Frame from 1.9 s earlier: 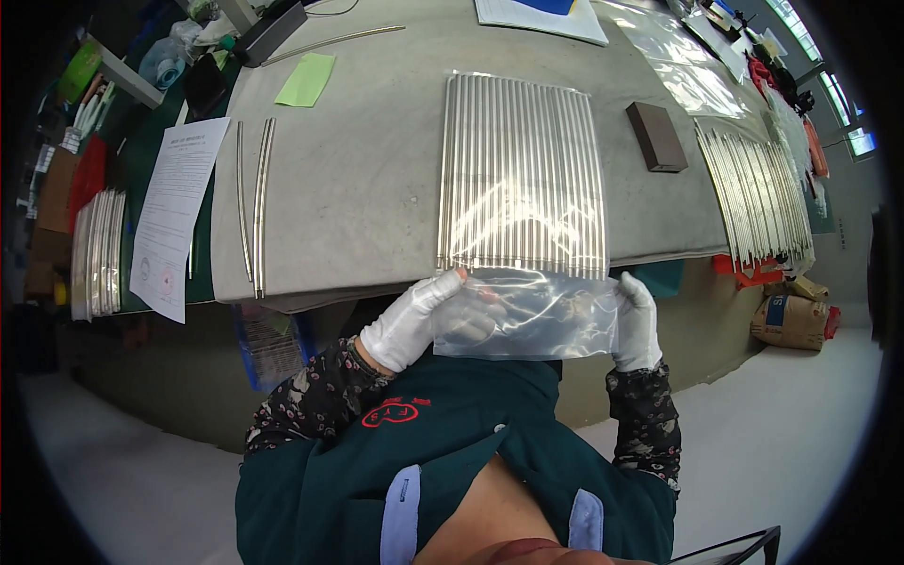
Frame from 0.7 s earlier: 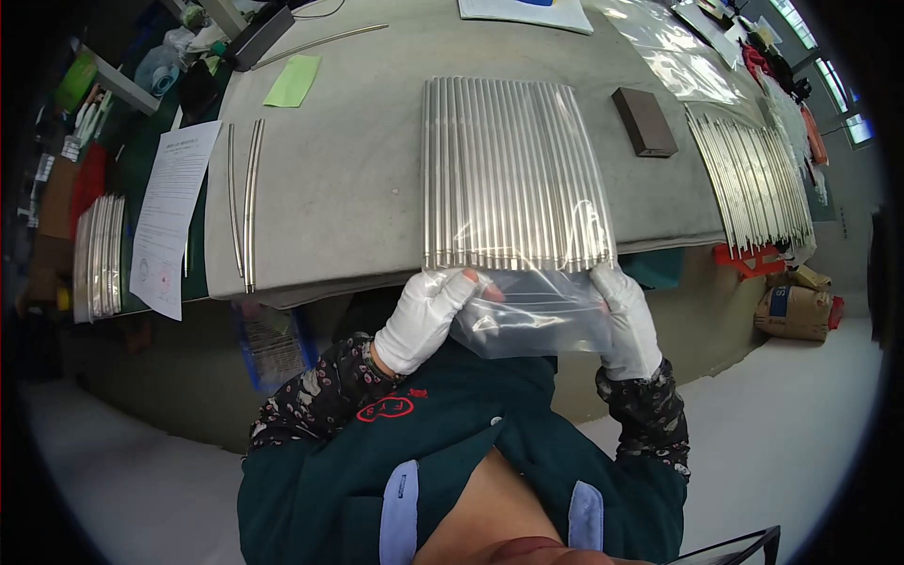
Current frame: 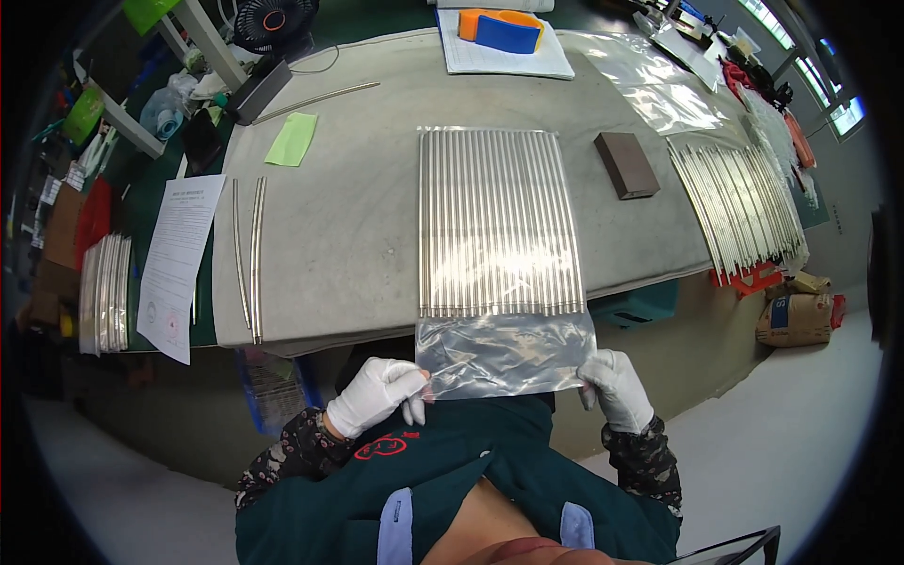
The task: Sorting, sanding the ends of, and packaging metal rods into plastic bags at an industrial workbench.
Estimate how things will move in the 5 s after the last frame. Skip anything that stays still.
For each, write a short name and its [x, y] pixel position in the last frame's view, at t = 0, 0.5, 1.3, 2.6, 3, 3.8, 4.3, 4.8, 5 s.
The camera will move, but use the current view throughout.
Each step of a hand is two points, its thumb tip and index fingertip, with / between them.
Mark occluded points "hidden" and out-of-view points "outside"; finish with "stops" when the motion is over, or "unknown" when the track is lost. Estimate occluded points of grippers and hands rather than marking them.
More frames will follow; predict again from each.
clear plastic bag of metal rods: [499, 247] [496, 239] [492, 221] [494, 245] stops
orange and blue tape dispenser: [501, 31] [501, 31] [497, 29] [498, 230] [579, 217] [512, 64] [538, 54] [564, 115] [564, 115]
strip of clear tape: hidden hidden hidden hidden [337, 164] [437, 89] [416, 120] [484, 306] [491, 349]
left hand: [423, 374]/[426, 394] [468, 308]/[470, 243] [477, 341]/[480, 266] [415, 167]/[414, 177] [193, 131]/[197, 137] [404, 131]/[376, 142] [348, 100]/[337, 85] [397, 274]/[441, 284] [371, 342]/[398, 385]
right hand: [581, 367]/[585, 388] [593, 287]/[596, 289] [513, 47]/[503, 18] [548, 292]/[501, 206] [606, 266]/[592, 203] [517, 79]/[526, 38] [546, 79]/[544, 53] [544, 94]/[389, 182] [564, 272]/[457, 327]

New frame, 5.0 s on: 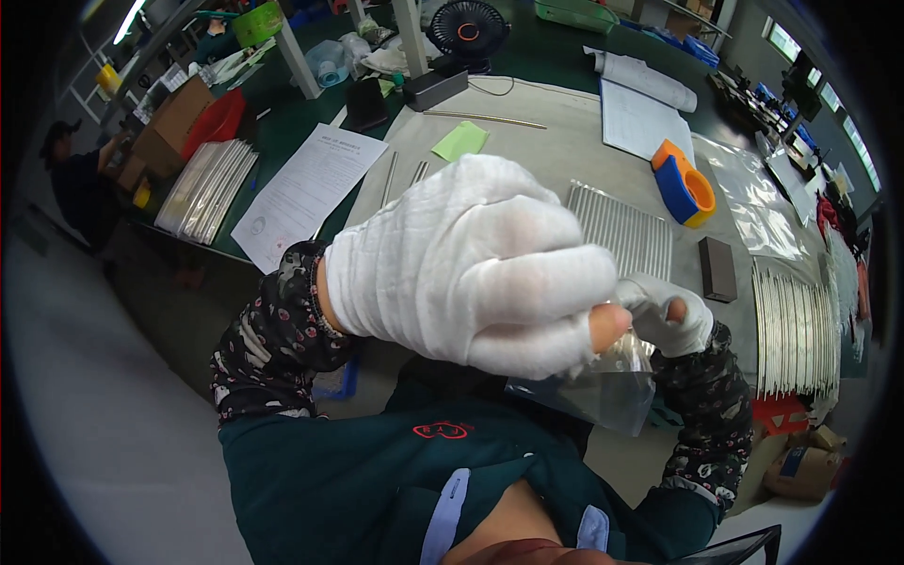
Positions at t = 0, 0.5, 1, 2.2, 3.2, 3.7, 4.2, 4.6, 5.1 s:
clear plastic bag of metal rods: [624, 268] [624, 268] [624, 268] [624, 268] [612, 300] [627, 301] [620, 308] [616, 324] [625, 314]
strip of clear tape: [626, 346] [586, 358] [557, 418] [559, 417] [554, 406] [595, 418] [572, 418] [556, 438] [589, 393]
left hand: [556, 312]/[602, 331] [476, 322]/[499, 316] [439, 387]/[477, 395] [457, 377]/[474, 366] [443, 369]/[479, 370] [522, 453]/[589, 390] [499, 377]/[501, 377] [483, 395]/[490, 397] [499, 359]/[497, 351]
right hand: [684, 308]/[575, 341] [633, 436]/[620, 430] [647, 459]/[651, 459] [656, 437]/[664, 437] [645, 408]/[647, 406] [647, 409]/[650, 405] [637, 418]/[644, 410] [629, 432]/[635, 431] [664, 417]/[674, 405]

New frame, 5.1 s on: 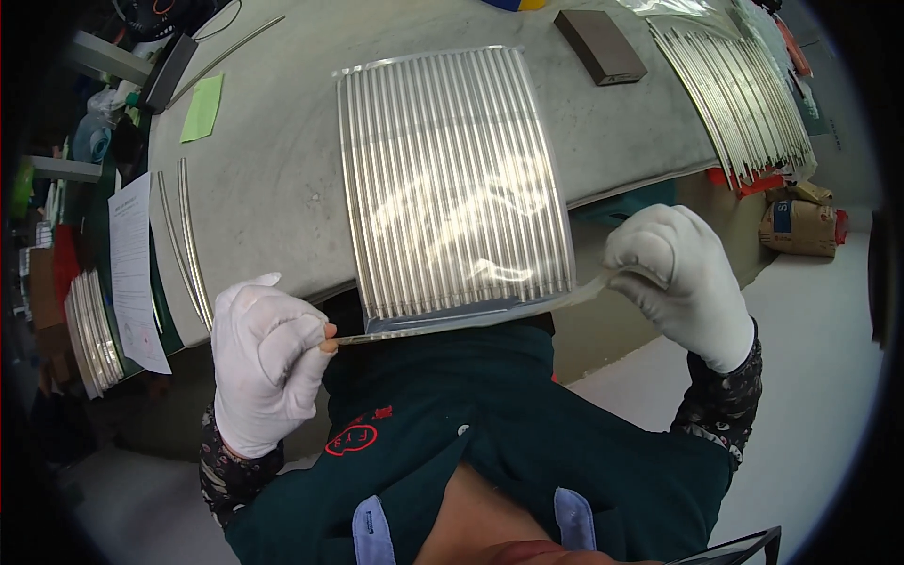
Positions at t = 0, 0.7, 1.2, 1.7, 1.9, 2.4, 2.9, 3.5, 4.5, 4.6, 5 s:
clear plastic bag of metal rods: [452, 191] [451, 187] [439, 191] [434, 201] [437, 197] [437, 190] [451, 186] [477, 199] [504, 184] [501, 181] [510, 171]
strip of clear tape: [473, 319] [466, 261] [450, 258] [428, 277] [431, 276] [432, 266] [462, 259] [505, 266] [527, 265] [525, 262] [540, 250]
left hand: [334, 341]/[320, 340] [326, 268]/[311, 271] [329, 262]/[314, 262] [318, 254]/[301, 258] [321, 251]/[301, 259] [318, 246]/[305, 253] [354, 262]/[338, 273] [415, 268]/[432, 259] [403, 274]/[464, 267] [413, 283]/[474, 265] [495, 270]/[507, 226]
right hand: [614, 283]/[620, 267] [602, 216]/[617, 213] [557, 230]/[563, 228] [514, 242]/[490, 244] [507, 251]/[482, 252] [506, 258]/[489, 259] [535, 260]/[507, 239] [578, 255]/[543, 237] [604, 233]/[565, 207] [601, 233]/[562, 207] [596, 202]/[556, 190]

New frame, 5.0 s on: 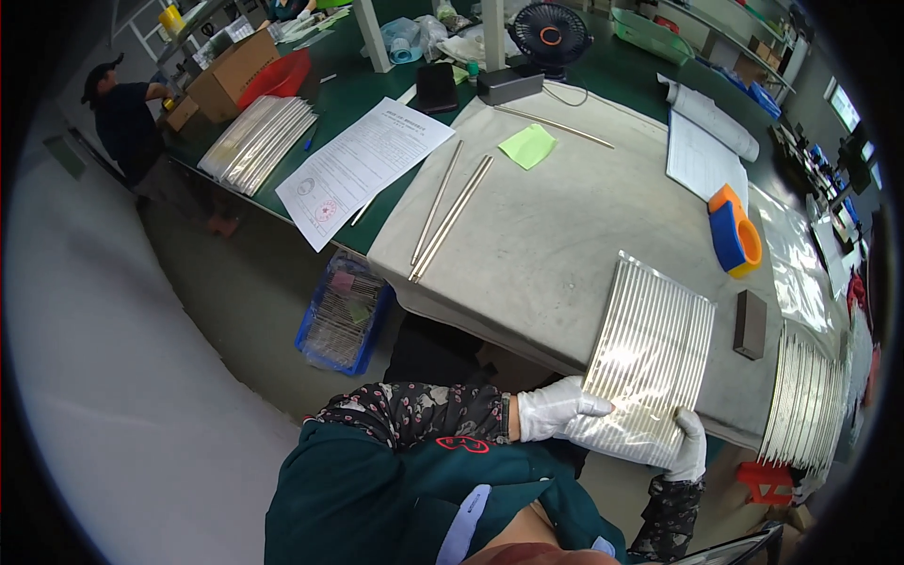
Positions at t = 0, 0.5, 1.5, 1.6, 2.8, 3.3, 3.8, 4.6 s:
clear plastic bag of metal rods: [650, 363] [652, 369] [307, 138] [297, 136] [246, 131] stops
strip of clear tape: [633, 421] [633, 424] [290, 160] [284, 156] hidden hidden hidden hidden
left hand: [611, 410]/[629, 392] [600, 419]/[618, 413] [239, 163]/[264, 147] [227, 158]/[252, 145] [220, 154]/[200, 166] [539, 329]/[567, 279] [535, 337]/[552, 302] [527, 315]/[557, 271]
right hand: [682, 415]/[662, 394] [675, 417]/[653, 403] [330, 119]/[321, 127] [313, 115]/[304, 125] [562, 213]/[556, 219] [546, 494]/[547, 497] [591, 441]/[587, 451] [610, 423]/[614, 411]

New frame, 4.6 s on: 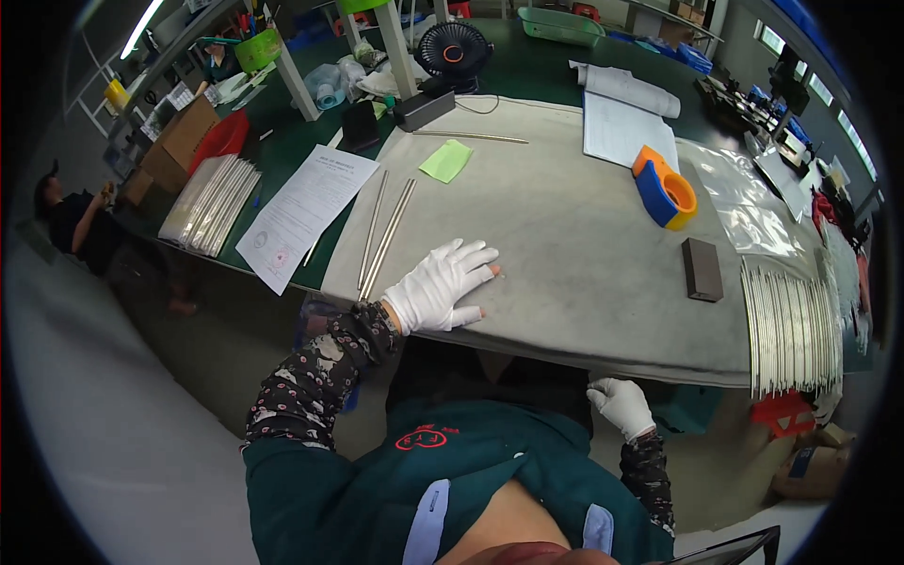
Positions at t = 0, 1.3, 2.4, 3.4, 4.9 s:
orange and blue tape dispenser: [664, 189] [664, 189] [675, 159] stops
brown sanding block: [702, 270] [707, 248] [719, 200] stops
bunch of loose metal rods: [781, 329] [781, 329] [781, 329] [763, 329] [710, 322]
left hand: [477, 314]/[494, 267] [465, 322]/[483, 277] [499, 310]/[530, 274] [613, 312]/[644, 300] [673, 339]/[700, 312]
right hand: [593, 399]/[595, 387] [706, 266]/[726, 245] [682, 187]/[688, 170] [792, 315]/[796, 331] [734, 300]/[750, 325]

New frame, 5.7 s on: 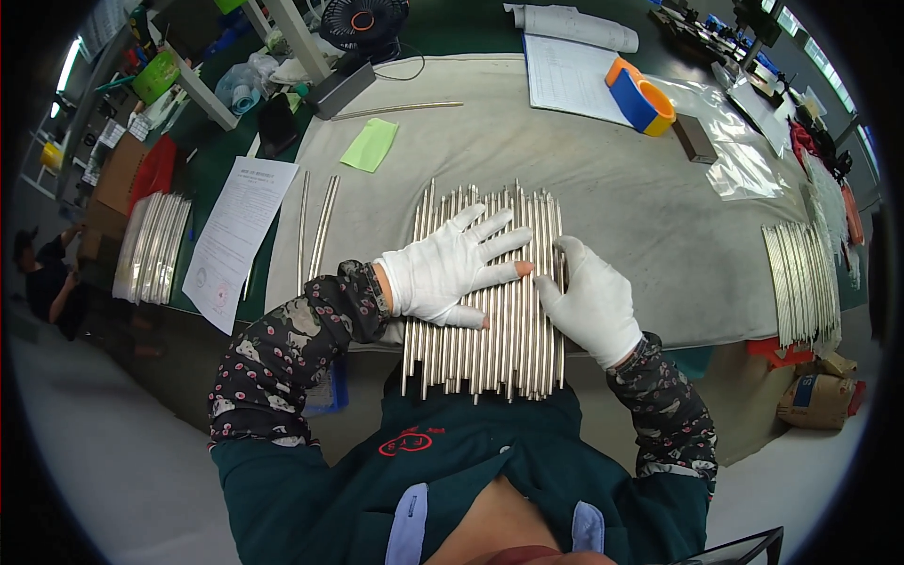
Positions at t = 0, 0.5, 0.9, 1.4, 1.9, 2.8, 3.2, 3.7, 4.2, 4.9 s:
bunch of loose metal rods: [483, 294] [531, 293] [545, 292] [541, 296] [551, 305] [568, 308] [592, 309] [594, 306] [568, 305] [551, 281]
left hand: [481, 326]/[530, 262] [615, 327]/[644, 275] [613, 339]/[647, 288] [511, 329]/[544, 273] [553, 338]/[585, 278] [609, 310]/[643, 267] [643, 237]/[658, 201] [620, 220]/[634, 180] [589, 220]/[602, 182] [534, 208]/[551, 164]
right hand: [545, 276]/[564, 248] [658, 266]/[662, 250] [693, 276]/[691, 262] [716, 290]/[714, 282] [718, 289]/[716, 286] [708, 307]/[706, 298] [675, 386]/[699, 360] [674, 393]/[699, 367] [578, 418]/[578, 406] [518, 424]/[506, 404]

